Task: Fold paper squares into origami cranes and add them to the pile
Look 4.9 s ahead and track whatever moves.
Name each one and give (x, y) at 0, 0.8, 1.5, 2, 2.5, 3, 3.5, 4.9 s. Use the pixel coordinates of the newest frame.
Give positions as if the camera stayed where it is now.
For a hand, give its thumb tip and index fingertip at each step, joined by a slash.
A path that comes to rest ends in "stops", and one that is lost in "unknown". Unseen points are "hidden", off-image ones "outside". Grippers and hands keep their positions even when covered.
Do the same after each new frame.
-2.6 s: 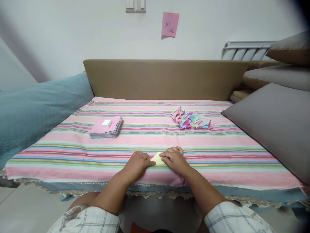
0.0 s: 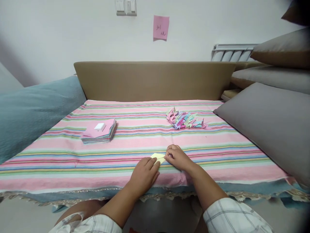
left hand: (157, 172)/(161, 164) (158, 176)/(162, 164) (158, 176)/(162, 164) (152, 178)/(158, 165) (149, 166)/(149, 166) (147, 157)/(149, 159) (159, 176)/(160, 160) (161, 177)/(160, 160)
right hand: (165, 157)/(166, 158) (164, 159)/(167, 154) (169, 158)/(161, 156) (160, 173)/(155, 156) (160, 171)/(153, 161) (160, 159)/(157, 154) (159, 154)/(159, 153) (171, 159)/(164, 156)

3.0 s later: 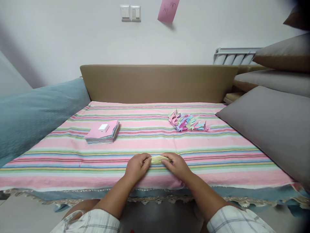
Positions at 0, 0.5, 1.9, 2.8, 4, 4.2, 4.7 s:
left hand: (150, 158)/(151, 160) (161, 178)/(162, 161) (163, 179)/(162, 161) (162, 178)/(162, 161) (151, 183)/(153, 164) (149, 171)/(149, 162) (155, 165)/(160, 163)
right hand: (162, 160)/(159, 156) (162, 156)/(161, 155) (173, 161)/(166, 158) (167, 170)/(165, 161) (163, 174)/(160, 165) (164, 172)/(160, 165) (163, 167)/(161, 166)

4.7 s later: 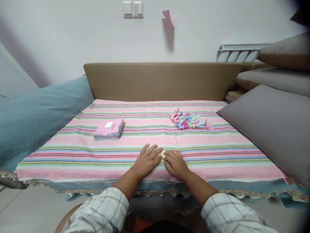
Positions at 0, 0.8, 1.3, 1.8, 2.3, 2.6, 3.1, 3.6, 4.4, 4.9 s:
left hand: (158, 160)/(162, 158) (161, 160)/(159, 159) (161, 158)/(157, 159) (159, 156)/(156, 158) (159, 156)/(156, 158) (159, 156)/(156, 158) (158, 157)/(156, 158) (159, 156)/(156, 158) (155, 156)/(155, 153) (158, 160)/(162, 159)

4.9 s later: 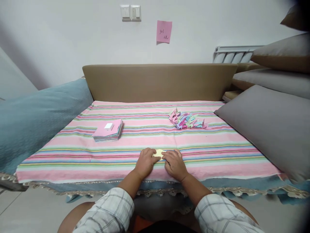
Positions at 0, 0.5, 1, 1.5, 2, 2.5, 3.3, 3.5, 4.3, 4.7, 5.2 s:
left hand: (158, 160)/(161, 159) (156, 158)/(160, 157) (154, 157)/(158, 158) (158, 160)/(157, 154) (160, 164)/(159, 151) (154, 160)/(160, 156) (157, 160)/(156, 159) (157, 159)/(157, 159) (155, 157)/(155, 159) (155, 156)/(159, 157) (155, 156)/(160, 157)
right hand: (167, 162)/(161, 159) (167, 161)/(161, 158) (167, 160)/(160, 156) (168, 159)/(163, 157) (168, 160)/(161, 155) (166, 161)/(161, 157) (160, 160)/(162, 158) (161, 159)/(161, 158) (161, 155)/(163, 158) (162, 154)/(162, 155) (165, 154)/(162, 154)

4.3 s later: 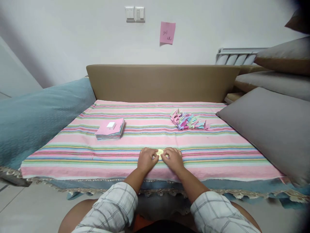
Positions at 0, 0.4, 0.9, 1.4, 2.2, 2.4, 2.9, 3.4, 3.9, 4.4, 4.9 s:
left hand: (157, 156)/(157, 158) (157, 156)/(160, 156) (157, 156)/(161, 156) (157, 156)/(161, 156) (156, 160)/(159, 158) (156, 159)/(158, 158) (156, 154)/(157, 154) (157, 157)/(156, 150) (152, 152)/(148, 143) (154, 160)/(160, 153) (156, 161)/(162, 154)
right hand: (163, 155)/(164, 157) (163, 154)/(164, 154) (167, 154)/(164, 153) (166, 154)/(163, 153) (166, 155)/(159, 151) (166, 156)/(159, 152) (160, 159)/(158, 153) (159, 154)/(158, 153) (160, 153)/(159, 150) (158, 154)/(159, 153) (160, 150)/(162, 152)

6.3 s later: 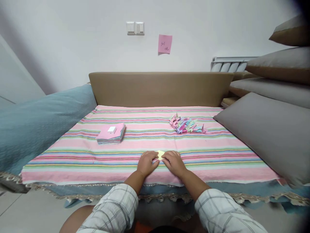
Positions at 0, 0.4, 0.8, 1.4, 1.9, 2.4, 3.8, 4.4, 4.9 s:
left hand: (158, 161)/(160, 158) (159, 159)/(158, 160) (158, 157)/(157, 158) (158, 157)/(156, 158) (154, 157)/(155, 155) (155, 160)/(158, 159) (158, 166)/(163, 159) (160, 168)/(165, 160) (161, 166)/(162, 156)

